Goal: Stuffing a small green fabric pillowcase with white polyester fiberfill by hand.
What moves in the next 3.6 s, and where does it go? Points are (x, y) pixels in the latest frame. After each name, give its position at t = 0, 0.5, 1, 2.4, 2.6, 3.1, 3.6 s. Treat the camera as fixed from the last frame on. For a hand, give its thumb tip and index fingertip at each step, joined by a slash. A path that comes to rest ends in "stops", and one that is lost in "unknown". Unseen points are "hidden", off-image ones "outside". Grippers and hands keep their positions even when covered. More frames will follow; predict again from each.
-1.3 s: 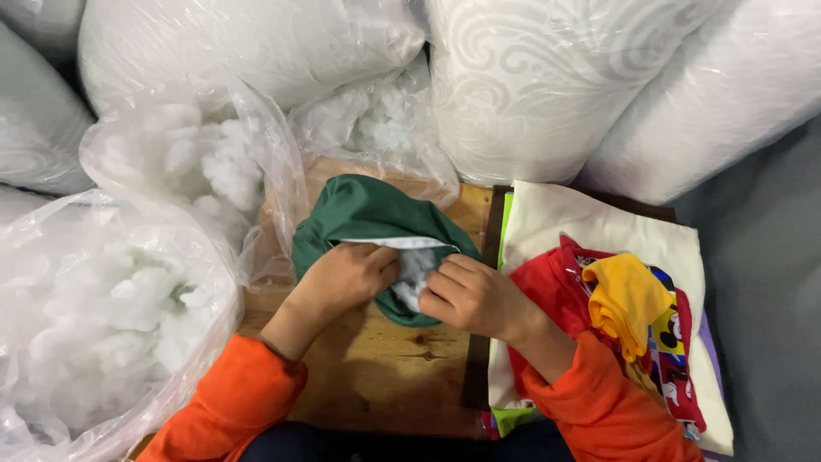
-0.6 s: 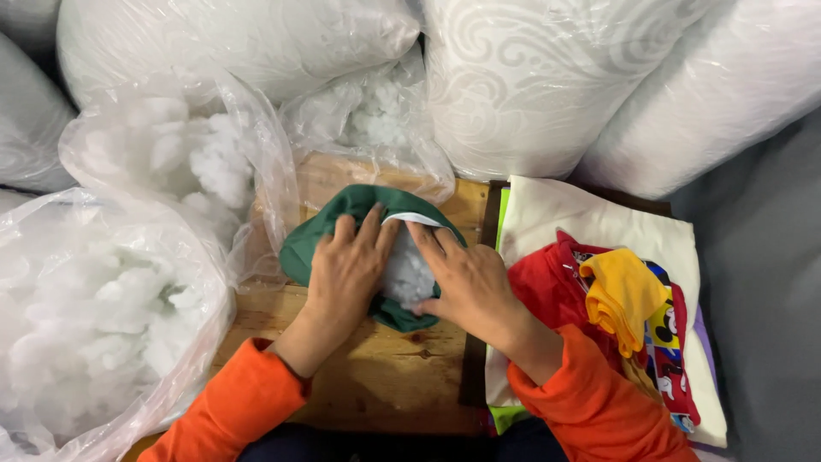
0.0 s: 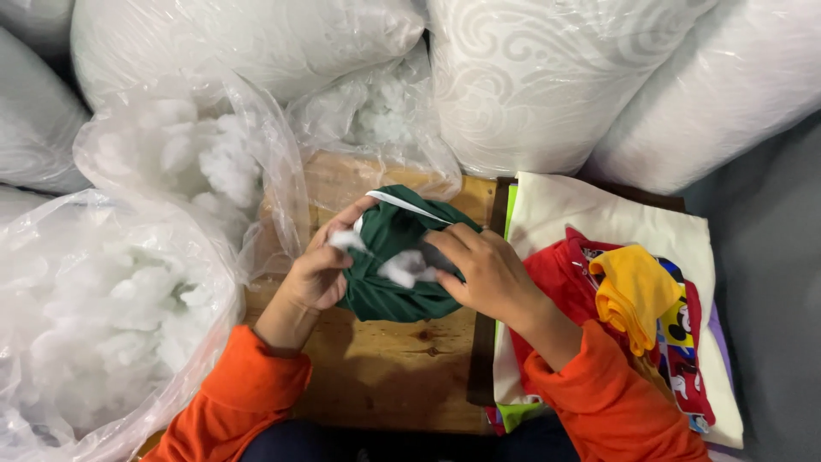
small green fabric pillowcase: (408, 254) (408, 267) (401, 279) (397, 263) (396, 266) (396, 257) (403, 270)
wad of white fiberfill: (405, 267) (409, 251) (405, 271) (401, 269) (400, 265) (395, 250) (396, 256)
left hand: (354, 262)/(372, 206) (389, 229)/(386, 212) (376, 275)/(396, 240) (376, 268)/(382, 255) (369, 253)/(391, 245) (354, 268)/(380, 210) (381, 278)/(365, 236)
right hand: (437, 272)/(425, 239) (415, 308)/(399, 265) (414, 307)/(421, 302) (422, 301)/(414, 267) (422, 273)/(426, 269) (437, 267)/(427, 253) (432, 246)/(434, 241)

